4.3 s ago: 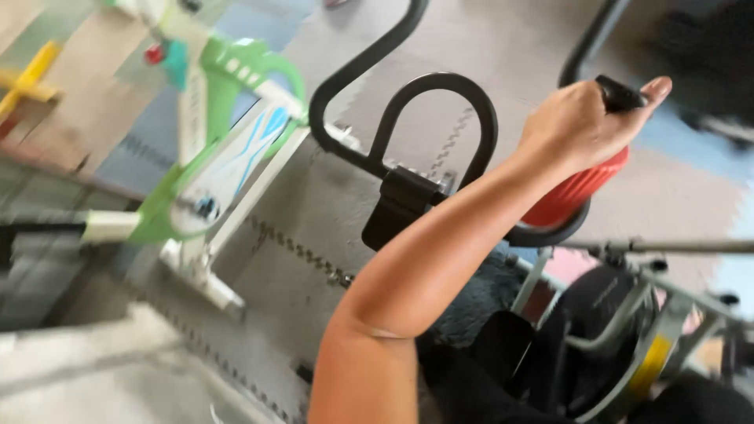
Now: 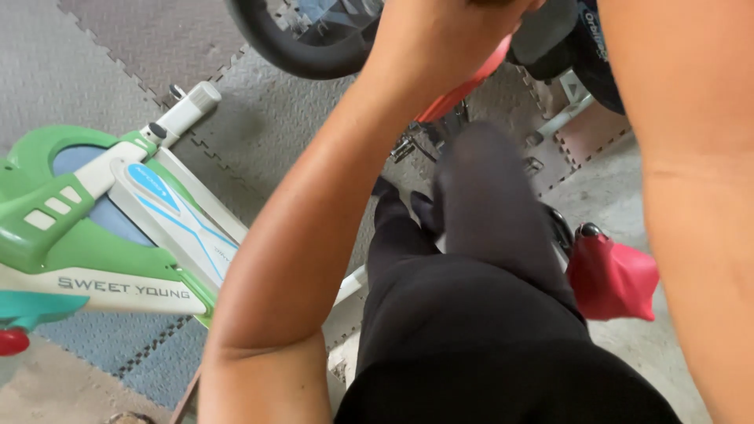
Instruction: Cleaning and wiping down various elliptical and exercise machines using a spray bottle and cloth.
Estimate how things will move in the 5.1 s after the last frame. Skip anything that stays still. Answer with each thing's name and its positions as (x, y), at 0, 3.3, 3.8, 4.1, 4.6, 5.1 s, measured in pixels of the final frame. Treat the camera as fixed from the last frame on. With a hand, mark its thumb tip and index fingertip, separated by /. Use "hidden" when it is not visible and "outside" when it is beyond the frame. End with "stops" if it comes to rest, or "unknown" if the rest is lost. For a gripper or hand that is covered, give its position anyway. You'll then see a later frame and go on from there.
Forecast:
right hand: (396, 90)/(415, 44) outside outside outside outside outside

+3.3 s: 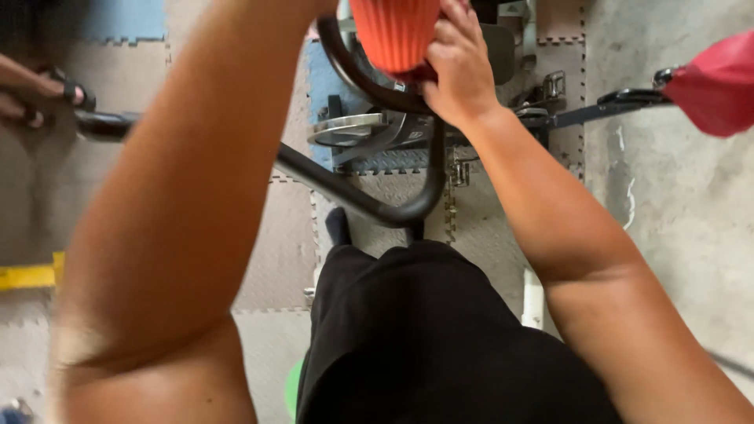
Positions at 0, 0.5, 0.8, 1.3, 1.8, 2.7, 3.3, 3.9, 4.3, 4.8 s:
orange spray bottle with black top: hidden hidden hidden outside (163, 11) (204, 109) outside outside outside outside
dark red cleaning cloth: (418, 73) (433, 68) (326, 51) outside outside (319, 146) outside outside outside outside
right hand: (428, 76)/(426, 58) (430, 97)/(433, 81) (336, 97)/(354, 37) (314, 18)/outside (287, 10)/outside (315, 150)/(344, 158) outside outside outside outside

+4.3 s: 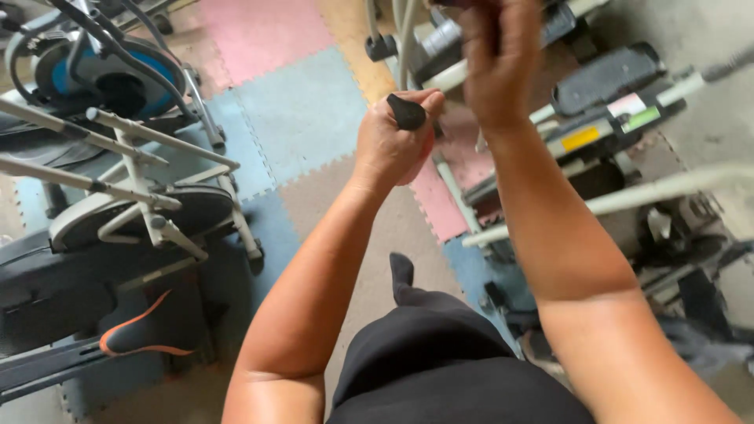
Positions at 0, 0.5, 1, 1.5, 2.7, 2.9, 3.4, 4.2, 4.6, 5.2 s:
orange spray bottle with black top: (410, 132) (373, 86) (359, 60) outside outside outside outside outside outside outside
dark red cleaning cloth: (469, 7) (466, 4) outside outside outside outside (484, 46) outside outside outside
left hand: (437, 97)/(433, 91) (387, 56)/(389, 64) (377, 24)/(379, 45) outside outside outside outside outside outside outside
right hand: (487, 2)/outside (452, 34)/outside outside outside outside outside (482, 36)/(500, 38) outside outside outside

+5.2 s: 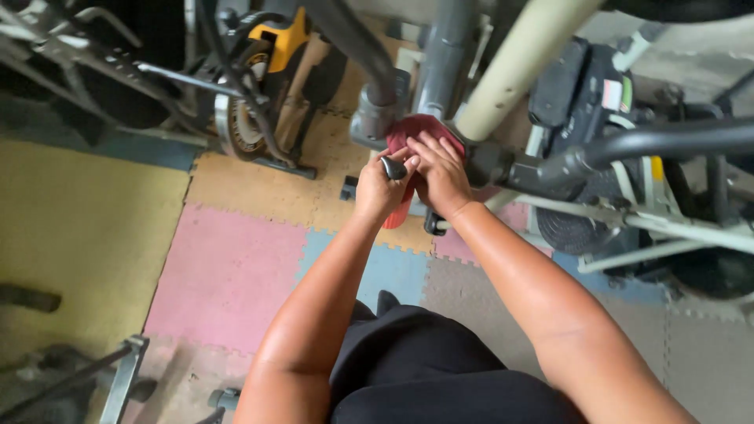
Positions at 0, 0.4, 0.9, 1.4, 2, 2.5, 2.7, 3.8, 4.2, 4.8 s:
orange spray bottle with black top: (397, 193) (297, 172) (235, 37) outside outside outside outside outside (70, 55) (116, 97)
dark red cleaning cloth: (421, 135) (304, 134) (262, 19) outside outside outside outside outside (88, 32) (126, 66)
left hand: (418, 161)/(408, 146) (313, 131)/(303, 121) unknown
right hand: (415, 171)/(409, 153) (308, 147)/(305, 145) unknown

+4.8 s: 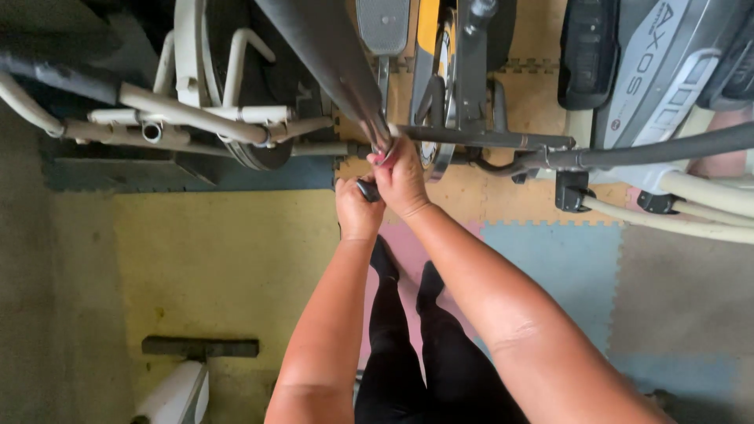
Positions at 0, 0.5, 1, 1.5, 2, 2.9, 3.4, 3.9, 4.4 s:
orange spray bottle with black top: (366, 192) (411, 213) (413, 209) (437, 169) stops
dark red cleaning cloth: (384, 153) (432, 126) (441, 132) (524, 147) (530, 150) (488, 116) (494, 129) (493, 133) (513, 115)
left hand: (380, 188)/(377, 184) (417, 198)/(414, 173) (416, 192)/(428, 172) (454, 162)/(451, 123) (446, 160)/(447, 118) (448, 157)/(445, 119) (450, 157)/(445, 116) (451, 165)/(442, 123) (455, 164)/(446, 116)
right hand: (377, 155)/(387, 142) (421, 153)/(413, 122) (421, 155)/(404, 125) (497, 162)/(510, 126) (515, 169)/(528, 125) (464, 121)/(474, 88) (456, 150)/(479, 111) (460, 149)/(472, 114) (502, 137)/(537, 101)

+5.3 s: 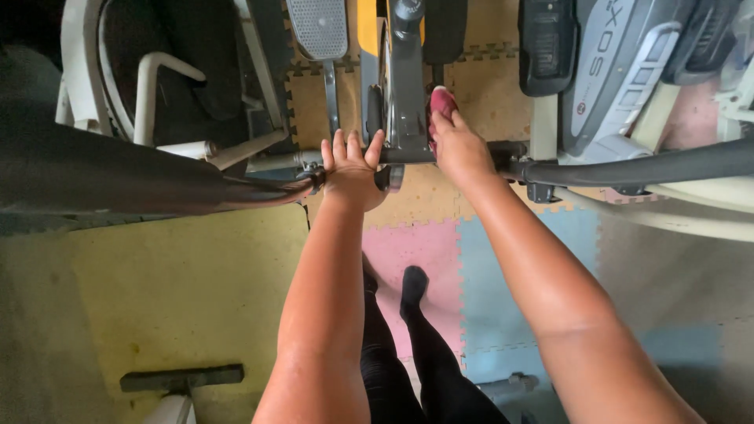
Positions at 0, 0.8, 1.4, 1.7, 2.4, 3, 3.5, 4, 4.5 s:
orange spray bottle with black top: (381, 180) (372, 185) (374, 184) (375, 187) (366, 185) stops
dark red cleaning cloth: (442, 111) (403, 71) (407, 65) (411, 121) (421, 122) (423, 129) (434, 152) (430, 151) (415, 152)
right hand: (440, 136)/(439, 113) (387, 94)/(399, 55) (393, 79)/(395, 53) (405, 131)/(403, 107) (398, 143)/(391, 130) (406, 148)/(394, 130) (420, 172)/(411, 159) (412, 167)/(406, 145) (399, 160)/(399, 144)

